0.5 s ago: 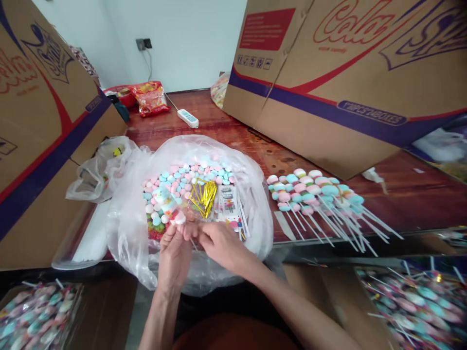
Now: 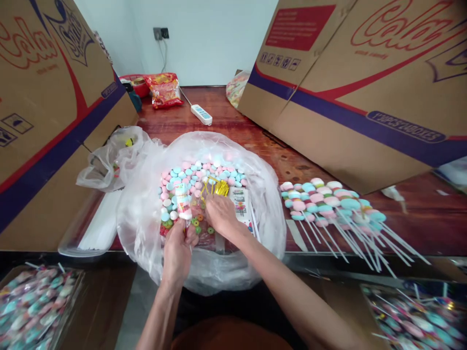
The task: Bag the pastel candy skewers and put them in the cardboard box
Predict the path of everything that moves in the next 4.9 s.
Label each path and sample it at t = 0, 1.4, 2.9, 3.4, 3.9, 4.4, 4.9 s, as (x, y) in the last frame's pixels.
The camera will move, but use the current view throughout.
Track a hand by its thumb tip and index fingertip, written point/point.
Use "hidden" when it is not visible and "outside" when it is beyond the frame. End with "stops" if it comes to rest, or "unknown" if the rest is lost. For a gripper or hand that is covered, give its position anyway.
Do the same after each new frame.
bagged pastel candy skewer: (183, 202) (240, 208) (276, 221) (374, 273) hidden hidden hidden
clear printed candy bag: hidden hidden hidden hidden hidden (256, 208) (273, 232)
left hand: (186, 217)/(185, 231) (237, 224)/(227, 233) unknown

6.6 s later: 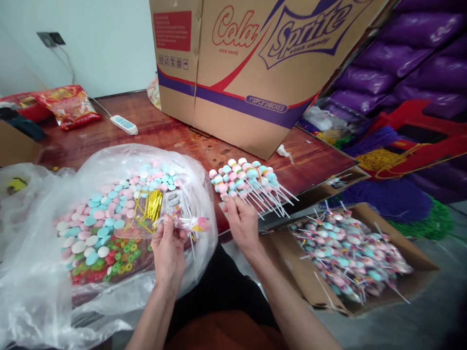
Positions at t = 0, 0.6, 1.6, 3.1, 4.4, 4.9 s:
pastel candy skewer: hidden (216, 199) (201, 242) (194, 237) (175, 218) (166, 217)
clear printed candy bag: (182, 225) (165, 225) hidden (183, 225) (173, 215) (165, 216)
left hand: (173, 214)/(174, 222) (151, 210)/(160, 218) unknown
right hand: (225, 197)/(225, 212) (237, 213)/(231, 218) (236, 256)/(230, 263) (215, 258)/(211, 270) (198, 252)/(206, 272) (188, 249)/(195, 268)

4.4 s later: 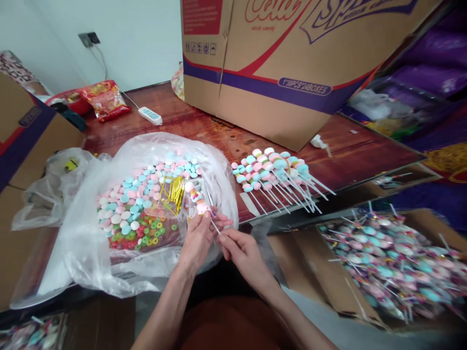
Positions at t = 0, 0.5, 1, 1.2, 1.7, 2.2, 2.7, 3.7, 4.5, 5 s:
pastel candy skewer: (198, 201) (191, 200) (168, 201) (143, 210) (127, 212) (133, 207) (160, 201) (193, 204) (203, 199) (211, 196)
clear printed candy bag: (197, 198) (190, 199) (168, 201) (143, 210) (127, 212) (133, 207) (160, 201) (193, 204) (203, 199) (211, 195)
gold twist tie: hidden hidden hidden hidden hidden (161, 186) (167, 215) (188, 225) (209, 221) (223, 218)
left hand: (212, 210)/(217, 211) (197, 211)/(205, 206) (187, 216)/(193, 215) (160, 227)/(167, 222) (136, 227)/(139, 233) (141, 222)/(143, 226) (164, 216)/(161, 218) (187, 222)/(186, 227) (209, 216)/(207, 222) (211, 219)/(215, 215)
right hand: (220, 235)/(227, 254) (210, 231)/(216, 249) (192, 225)/(195, 235) (165, 222)/(173, 240) (168, 197)/(166, 202) (165, 187)/(164, 188) (171, 212)/(179, 209) (191, 218)/(197, 220) (220, 220)/(208, 218) (215, 222)/(211, 218)

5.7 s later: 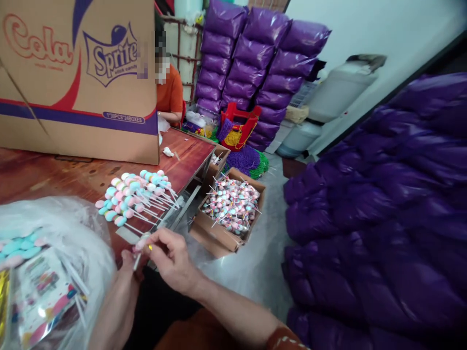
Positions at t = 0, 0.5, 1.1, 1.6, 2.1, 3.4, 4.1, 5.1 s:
pastel candy skewer: (142, 244) (214, 194) hidden hidden hidden hidden hidden hidden
pastel candy skewer: hidden hidden hidden hidden hidden hidden (90, 232) (57, 290)
clear printed candy bag: (142, 244) (213, 192) hidden hidden hidden hidden hidden hidden
clear printed candy bag: hidden hidden hidden (40, 299) (45, 294) (30, 301) (16, 300) outside
left hand: (134, 253)/(146, 255) (165, 243)/(156, 233) (56, 292)/(58, 282) (40, 295)/(50, 290) (25, 303)/(54, 290) (13, 304)/(20, 311) outside outside
right hand: (147, 246)/(145, 253) (217, 205)/(216, 214) (174, 231)/(173, 229) (69, 293)/(71, 280) (49, 292)/(57, 298) (110, 223)/(115, 229) (124, 234)/(125, 237) (112, 264)/(108, 272)

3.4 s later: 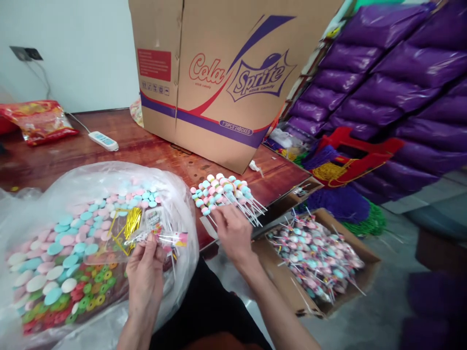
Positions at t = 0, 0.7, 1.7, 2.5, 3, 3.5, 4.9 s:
pastel candy skewer: hidden (199, 210) (177, 242) (166, 242) (155, 243) (148, 242) (148, 246)
clear printed candy bag: (162, 238) (151, 231) (146, 241) (145, 239) (142, 237) (135, 239) (130, 239)
left hand: (159, 235)/(154, 241) (139, 228)/(142, 232) (135, 233)/(140, 239) (137, 237)/(140, 240) (149, 237)/(151, 236) (141, 235)/(141, 235) (124, 227)/(140, 226)
right hand: (215, 210)/(214, 218) (225, 226)/(222, 229) (215, 247)/(210, 252) (202, 252)/(198, 256) (187, 256)/(183, 264) (186, 231)/(183, 237) (178, 261)/(165, 257)

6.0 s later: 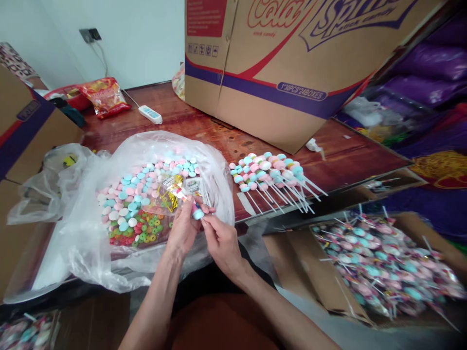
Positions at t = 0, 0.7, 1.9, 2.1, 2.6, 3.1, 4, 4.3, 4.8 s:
pastel candy skewer: (190, 204) (189, 211) (186, 201) (179, 200) (173, 195) (149, 208) (187, 194) (194, 195) (196, 195)
clear printed candy bag: (184, 198) (183, 206) (183, 199) (177, 198) (173, 195) (148, 207) (187, 194) (194, 195) (196, 195)
gold twist tie: hidden hidden hidden hidden hidden hidden (180, 218) (187, 215) (191, 212)
left hand: (192, 196)/(201, 202) (176, 191)/(185, 191) (185, 197)/(193, 199) (181, 196)/(188, 197) (187, 207)/(192, 207) (165, 221)/(169, 226) (183, 213)/(181, 212) (188, 217)/(186, 220) (189, 211)/(187, 217)
right hand: (206, 222)/(198, 227) (204, 225)/(204, 234) (201, 221)/(198, 224) (202, 230)/(201, 242) (193, 227)/(197, 242) (174, 225)/(177, 241) (186, 219)/(187, 223) (188, 214)/(196, 221) (194, 214)/(195, 219)

